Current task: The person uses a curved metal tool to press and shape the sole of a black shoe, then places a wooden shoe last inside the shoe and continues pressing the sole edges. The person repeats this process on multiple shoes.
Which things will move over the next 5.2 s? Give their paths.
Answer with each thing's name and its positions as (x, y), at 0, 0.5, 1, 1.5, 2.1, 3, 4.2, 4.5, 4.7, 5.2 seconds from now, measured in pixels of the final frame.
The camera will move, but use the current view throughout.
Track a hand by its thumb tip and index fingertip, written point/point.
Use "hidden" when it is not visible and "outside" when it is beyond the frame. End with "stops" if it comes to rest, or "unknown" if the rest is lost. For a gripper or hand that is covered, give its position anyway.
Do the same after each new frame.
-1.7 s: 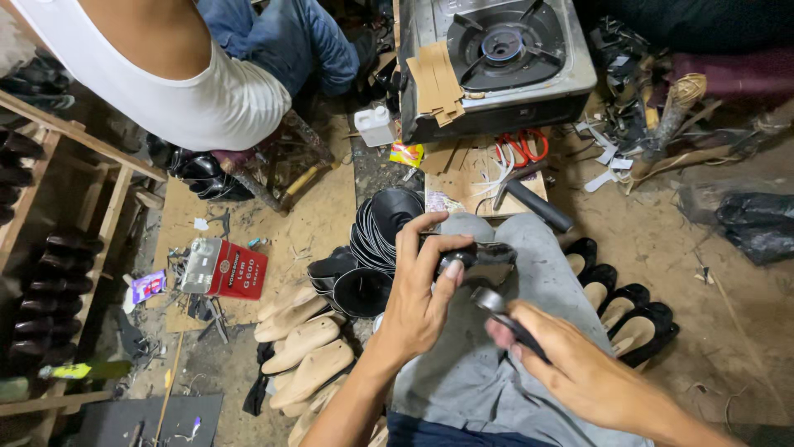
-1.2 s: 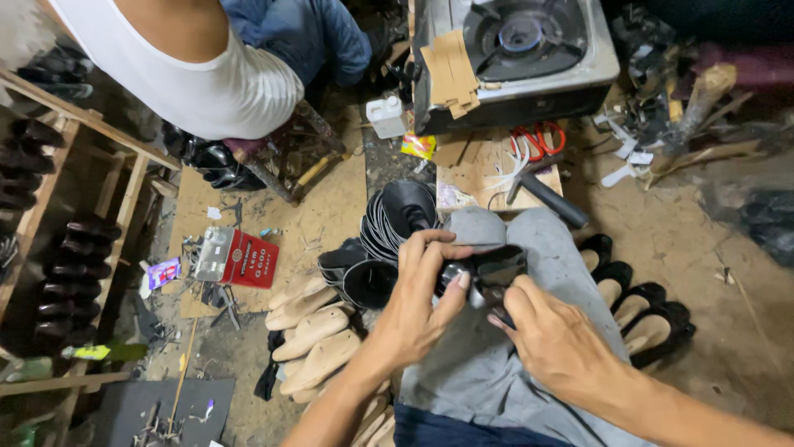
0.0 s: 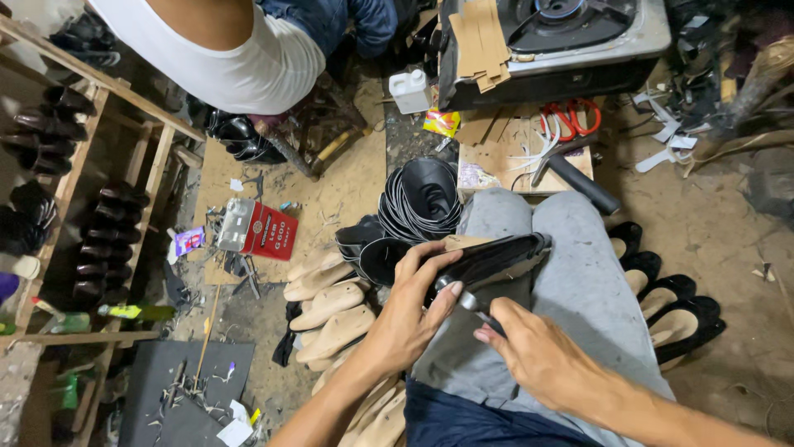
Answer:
glossy black shoe on a wooden last: (490, 263) (483, 264) (538, 241) (558, 233) (575, 232) (568, 227) (566, 227) (538, 219) (509, 230) (541, 263)
black metal pincers: (479, 312) (462, 329) (500, 382) stops
curved metal hammer with black handle: (572, 175) (572, 175) (565, 168) (768, 192) (523, 252) (559, 262) (564, 255) (596, 369) (578, 397) (607, 423)
left hand: (456, 289)/(456, 253) (436, 288)/(440, 259) (501, 256)/(473, 206) (520, 248)/(490, 206) (521, 242)/(494, 201) (523, 240)/(490, 200) (524, 243)/(490, 202) (512, 251)/(494, 204) (487, 269)/(491, 200) (508, 297)/(499, 209)
right hand: (483, 333)/(498, 317) (469, 366)/(481, 352) (582, 181)/(585, 164) (685, 250)/(681, 220) (527, 282)/(544, 262) (543, 284)/(554, 272) (548, 270)/(555, 271) (632, 378)/(634, 349) (656, 366)/(657, 362) (512, 317)/(574, 191)

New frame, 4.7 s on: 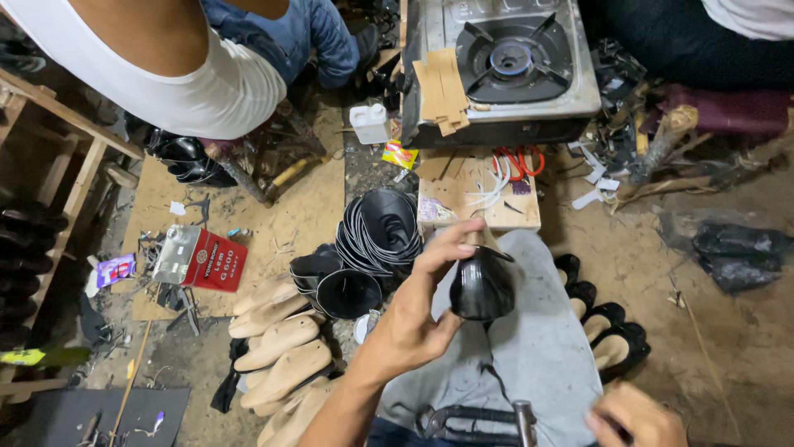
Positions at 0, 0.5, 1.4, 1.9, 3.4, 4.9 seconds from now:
glossy black shoe on a wooden last: (481, 281) (503, 308) (491, 313) (455, 284) (403, 240) (461, 294)
black metal pincers: (465, 425) (465, 425) (465, 425) (465, 425) (501, 216) (500, 192)
curved metal hammer with black handle: (533, 428) (519, 408) stops
left hand: (459, 316)/(467, 254) (477, 341)/(471, 260) (454, 241)/(519, 243) (456, 248)/(460, 237) (361, 204)/(379, 198) (435, 126)/(439, 91)
right hand: (599, 395)/(600, 391) (485, 363)/(542, 252) (500, 392)/(536, 348) (495, 370)/(473, 363) (496, 236)/(501, 225) (450, 119)/(458, 106)

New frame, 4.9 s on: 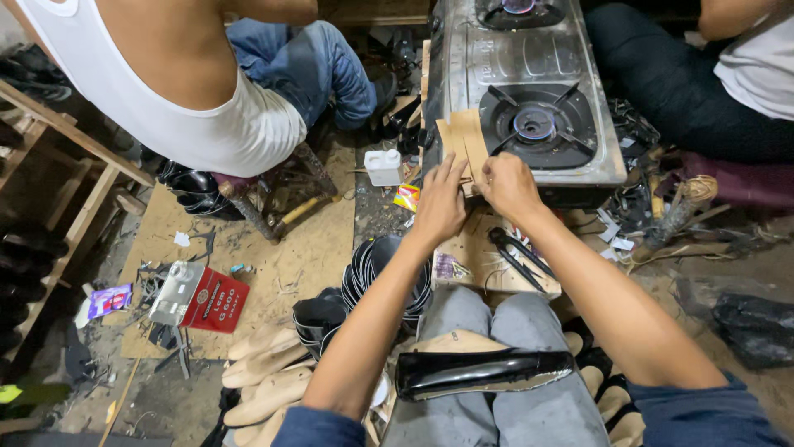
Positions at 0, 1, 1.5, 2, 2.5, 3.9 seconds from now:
glossy black shoe on a wooden last: (481, 369) (489, 365) (490, 362) (494, 369) (510, 381) (512, 314)
tan cardboard strip: (474, 149) (543, 100) (532, 109) (540, 118) (449, 238) (510, 300)
left hand: (460, 190)/(466, 156) (417, 372)/(425, 346) (417, 367)/(428, 345) (419, 351)/(434, 333) (428, 291)/(437, 275) (440, 287)/(457, 283)
right hand: (473, 181)/(482, 169) (564, 110)/(567, 110) (539, 135)/(542, 132) (546, 139)/(550, 142) (476, 307)/(480, 296) (559, 299)/(562, 287)

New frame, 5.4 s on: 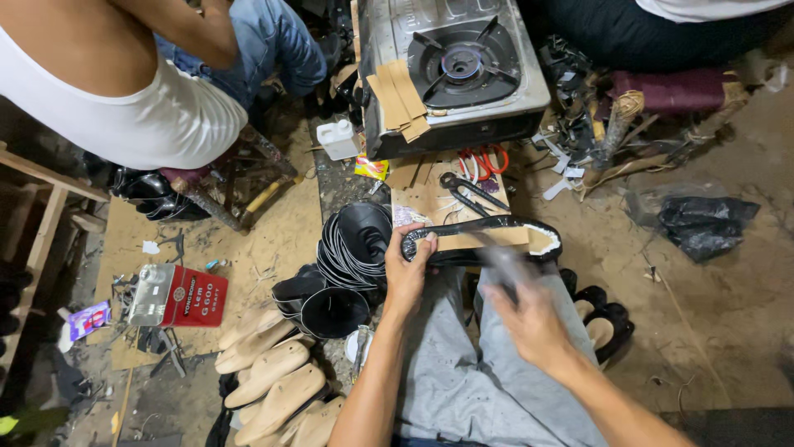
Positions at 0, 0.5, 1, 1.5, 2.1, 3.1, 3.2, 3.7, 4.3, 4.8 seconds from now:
glossy black shoe on a wooden last: (481, 245) (478, 245) (481, 247) (482, 246) (480, 240) (530, 245) (583, 267) (661, 329) (640, 379) (625, 396)
curved metal hammer with black handle: (506, 271) (535, 257) (563, 270) (500, 263) (701, 344) (538, 439) stops
tan cardboard strip: (478, 240) (478, 240) (478, 240) (478, 240) (475, 237) hidden hidden (651, 317) hidden hidden
left hand: (431, 238)/(424, 228) (428, 242)/(422, 230) (427, 238)/(421, 226) (407, 232)/(425, 229) (395, 229)/(424, 223) (511, 274)/(506, 237) (544, 299)/(547, 270) (447, 277)/(446, 252) (443, 285)/(443, 265) (446, 280)/(446, 263)
right hand: (486, 282)/(492, 254) (517, 286)/(527, 292) (546, 289)/(549, 291) (487, 290)/(492, 273) (674, 325)/(652, 276) (531, 345)/(567, 297) (550, 329)/(586, 286) (692, 354)/(653, 328) (638, 353)/(630, 358) (609, 373)/(609, 369)

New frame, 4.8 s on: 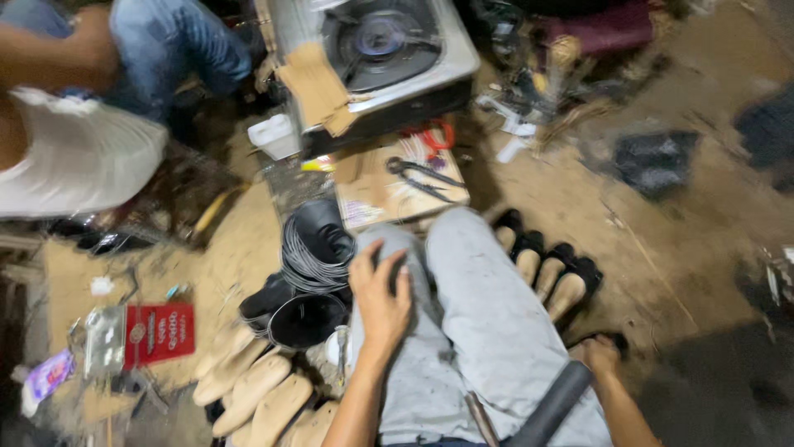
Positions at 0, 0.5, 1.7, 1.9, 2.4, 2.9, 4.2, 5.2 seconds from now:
glossy black shoe on a wooden last: (602, 345) hidden hidden hidden hidden hidden (558, 361) (558, 361)
wooden shoe last: hidden outside (298, 440) (296, 441) outside (285, 399) (400, 349) (427, 400)
left hand: (404, 271)/(400, 254) (358, 289)/(353, 274) (304, 422)/(290, 406) (307, 425)/(293, 407) (335, 406)/(323, 384) (311, 400)/(288, 359) (372, 324)/(371, 265) (420, 393)/(444, 335)
right hand: (584, 326)/(584, 321) (457, 222)/(446, 211) (389, 269)/(383, 258) (389, 268)/(384, 257) (387, 272)/(382, 261) (388, 283)/(382, 271) (447, 441)/(429, 325) (409, 375)/(369, 301)

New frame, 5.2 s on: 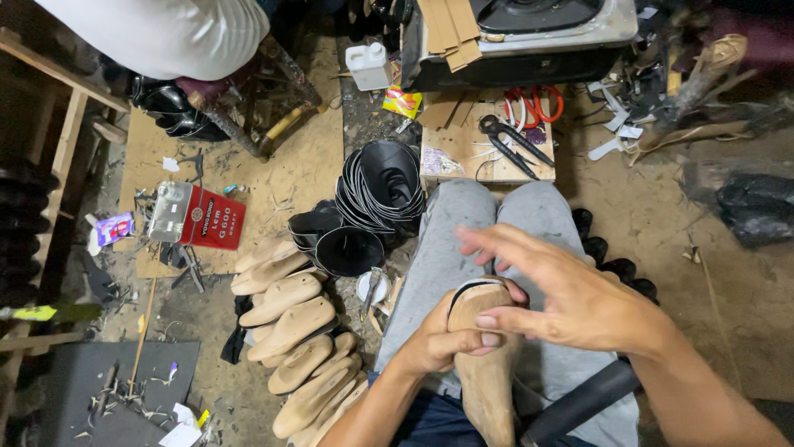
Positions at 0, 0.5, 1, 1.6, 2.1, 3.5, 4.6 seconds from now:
wooden shoe last: (486, 354) (500, 299) (513, 224) (507, 218) stops
black leather shoe upper: (349, 251) (349, 251) (349, 251) (349, 251) (347, 247) (387, 267) outside
left hand: (480, 345)/(514, 300) (432, 285)/(448, 230) (463, 251)/(436, 201) (329, 255)/(290, 252) (320, 241)/(314, 240) (294, 225)/(280, 206) outside
right hand: (483, 322)/(459, 240) (533, 260)/(530, 250) (583, 203)/(591, 205) (560, 393)/(569, 395) (529, 380)/(544, 376) (428, 324)/(448, 251) (505, 285)/(515, 252)

